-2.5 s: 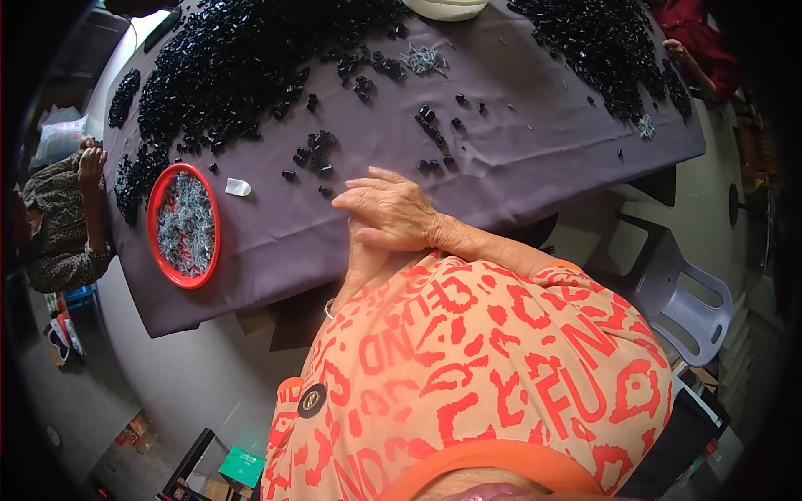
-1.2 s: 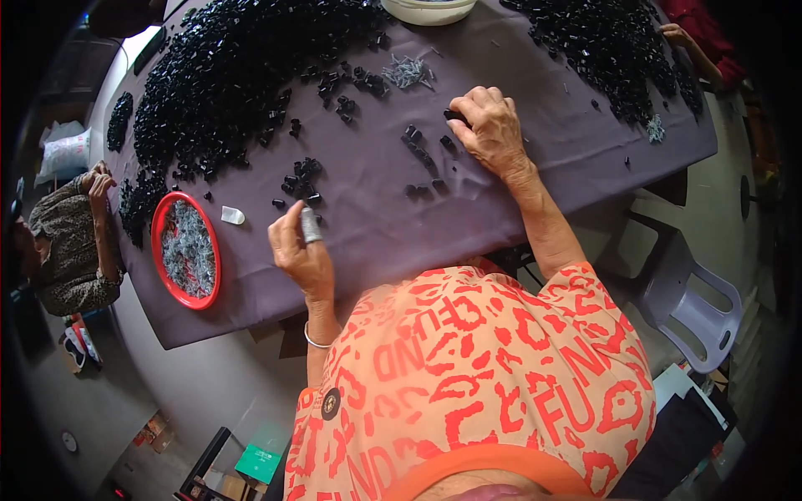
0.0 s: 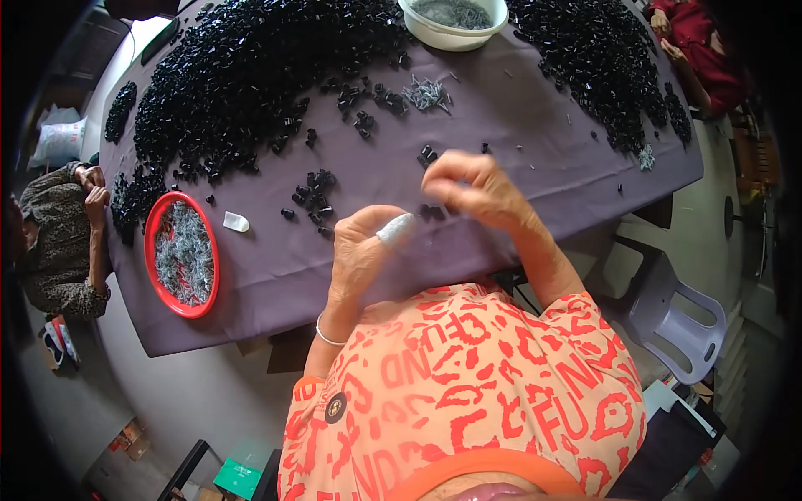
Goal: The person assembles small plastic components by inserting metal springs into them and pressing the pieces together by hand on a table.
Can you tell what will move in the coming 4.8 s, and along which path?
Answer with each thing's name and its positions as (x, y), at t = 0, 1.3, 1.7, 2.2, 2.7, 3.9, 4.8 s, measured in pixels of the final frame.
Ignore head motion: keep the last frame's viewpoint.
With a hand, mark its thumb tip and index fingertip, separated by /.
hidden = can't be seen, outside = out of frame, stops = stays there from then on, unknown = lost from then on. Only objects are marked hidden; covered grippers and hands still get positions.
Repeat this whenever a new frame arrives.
black plastic clip half: (427, 154) (427, 154) (427, 154) (427, 154) (427, 154) (410, 158) (405, 215)
small metal spring: hidden hidden hidden hidden hidden (461, 167) (413, 213)
left hand: (410, 225)/(409, 219) (386, 242)/(389, 231) (407, 229)/(404, 219) (421, 234)/(419, 222) (415, 223)/(414, 207) (405, 164)/(404, 153) (399, 218)/(393, 197)
right hand: (434, 190)/(431, 189) (464, 129)/(457, 116) (468, 125)/(465, 116) (438, 126)/(436, 117) (443, 152)/(438, 142) (467, 168)/(468, 162) (421, 210)/(419, 202)

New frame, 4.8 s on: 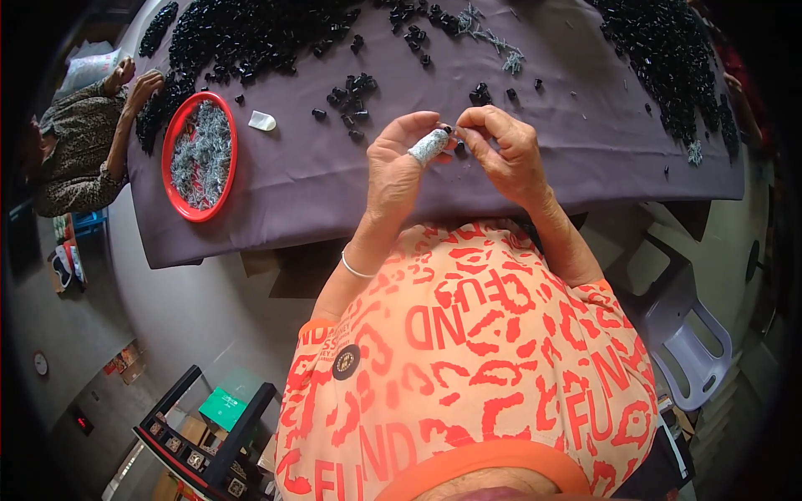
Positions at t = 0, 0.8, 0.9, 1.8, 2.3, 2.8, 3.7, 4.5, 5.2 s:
black plastic clip half: (446, 129) (440, 166) (440, 168) (429, 161) (433, 155) (442, 162) (434, 161) (423, 152) hidden
small metal spring: (455, 133) (448, 171) (449, 174) (442, 160) (445, 154) (450, 161) (443, 161) hidden hidden
black plastic clip half: hidden (459, 147) (459, 147) (473, 133) (476, 147) (461, 159) (452, 160) (439, 153) hidden
left hand: (438, 135)/(435, 115) (439, 177)/(437, 161) (440, 180)/(438, 164) (424, 166)/(425, 151) (429, 159)/(425, 143) (442, 171)/(432, 147) (435, 169)/(429, 152) (428, 163)/(424, 147) (422, 152)/(431, 137)
right hand: (463, 132)/(463, 122) (454, 174)/(455, 168) (455, 179)/(457, 172) (476, 140)/(467, 121) (479, 151)/(475, 135) (467, 165)/(464, 151) (460, 167)/(453, 155) (447, 157)/(442, 147) (448, 148)/(440, 137)

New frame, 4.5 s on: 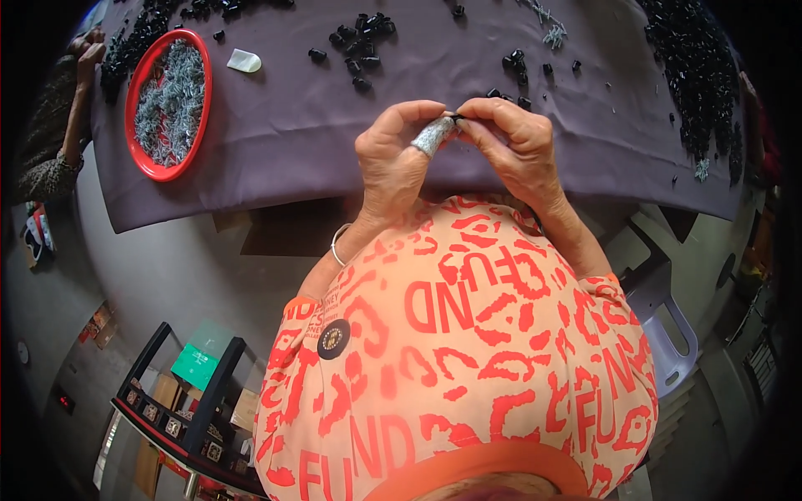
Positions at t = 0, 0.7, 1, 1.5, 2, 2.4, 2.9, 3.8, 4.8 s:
left hand: (444, 126)/(442, 107) (437, 111)/(449, 96) (448, 106)/(457, 103) (451, 117)/(456, 113) (440, 118)/(431, 99) (411, 93)/(416, 85) (415, 97)/(415, 77) (477, 101)/(480, 81) (473, 69)/(482, 52)
right hand: (467, 123)/(463, 110) (465, 111)/(459, 97) (465, 113)/(453, 90) (448, 120)/(442, 87) (395, 130)/(386, 90) (554, 47)/(554, 32) (553, 50)/(552, 41) (548, 44)/(551, 37) (540, 85)/(544, 82)

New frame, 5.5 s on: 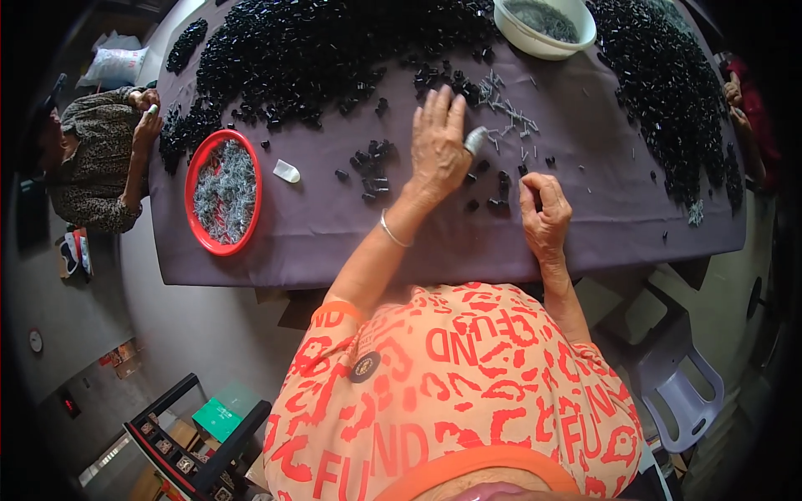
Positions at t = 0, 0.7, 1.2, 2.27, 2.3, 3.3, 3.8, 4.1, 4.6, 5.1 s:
black plastic clip half: hidden (448, 124) (452, 119) (446, 217) (446, 218) (448, 218) (446, 209) stops
small metal spring: hidden hidden hidden (459, 219) (459, 221) (452, 222) (453, 209) (450, 211) (449, 204) (452, 203)
black plastic clip half: hidden hidden hidden (469, 179) (469, 179) (469, 179) (469, 156) (464, 170) (472, 190) (474, 203)
left hand: (478, 132)/(456, 94) (410, 164)/(407, 139) (445, 126)/(446, 114) (431, 219)/(442, 203) (432, 222)/(442, 206) (442, 225)/(446, 216) (432, 212)/(439, 205) (432, 213)/(438, 204) (430, 206)/(436, 199) (436, 208)/(441, 199)
right hand: (526, 185)/(527, 180) (527, 186)/(528, 181) (527, 184)/(529, 180) (470, 223)/(467, 216) (469, 225)/(465, 218) (457, 225)/(460, 220) (473, 163)/(477, 151) (470, 176)/(474, 165) (483, 195)/(475, 174) (484, 205)/(481, 191)

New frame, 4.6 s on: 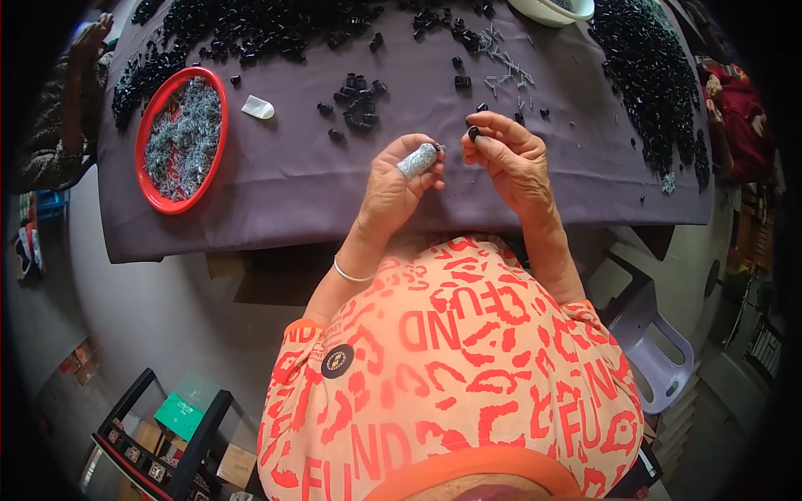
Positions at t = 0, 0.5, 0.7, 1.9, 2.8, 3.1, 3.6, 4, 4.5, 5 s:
black plastic clip half: (437, 147) (441, 146) (447, 153) (452, 167) (446, 166) (461, 164) hidden hidden hidden hidden
black plastic clip half: (474, 132) (472, 147) (472, 150) (461, 166) (453, 164) (466, 162) hidden hidden hidden hidden
left hand: (422, 149)/(428, 143) (430, 151)/(434, 143) (436, 157)/(439, 148) (445, 168)/(445, 159) (441, 169)/(441, 160) (451, 171)/(456, 158) (431, 175)/(440, 159) (447, 165)/(446, 164) (451, 170)/(453, 164) (434, 185)/(427, 179)
right hand: (483, 138)/(474, 117) (481, 151)/(479, 135) (476, 160)/(476, 145) (468, 174)/(466, 159) (462, 172)/(458, 161) (472, 172)/(472, 161) (456, 173)/(449, 163) (454, 175)/(455, 153) (453, 180)/(452, 144) (408, 197)/(400, 153)

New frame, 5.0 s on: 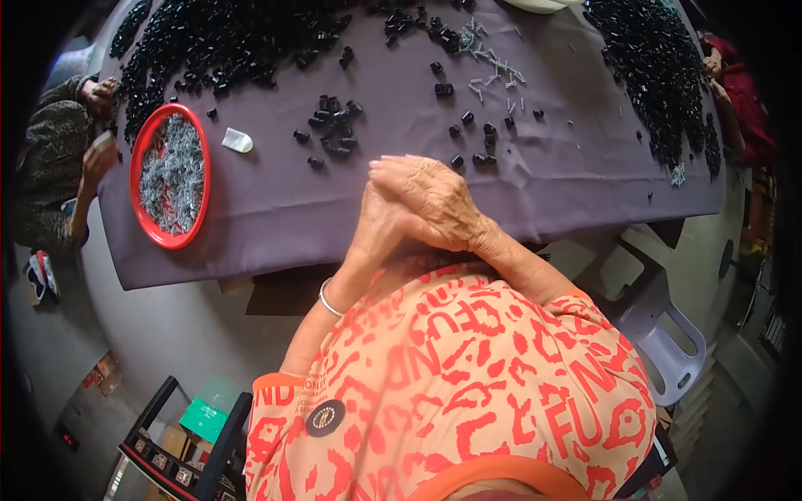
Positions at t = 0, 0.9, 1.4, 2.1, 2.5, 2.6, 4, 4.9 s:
small metal spring: hidden hidden hidden (492, 148) (477, 159) (480, 157) (497, 147) (443, 166)
left hand: (422, 200)/(414, 194) (327, 137)/(313, 118) (434, 205)/(440, 194) (443, 165)/(445, 151) (438, 171)/(434, 159) (440, 169)/(441, 156) (383, 106)/(379, 102) (408, 153)/(407, 145)
right hand: (392, 220)/(380, 175) (476, 96)/(480, 92) (455, 81)/(447, 73) (502, 151)/(498, 141) (483, 164)/(485, 156) (486, 163)/(489, 156) (503, 145)/(504, 142) (452, 166)/(449, 158)

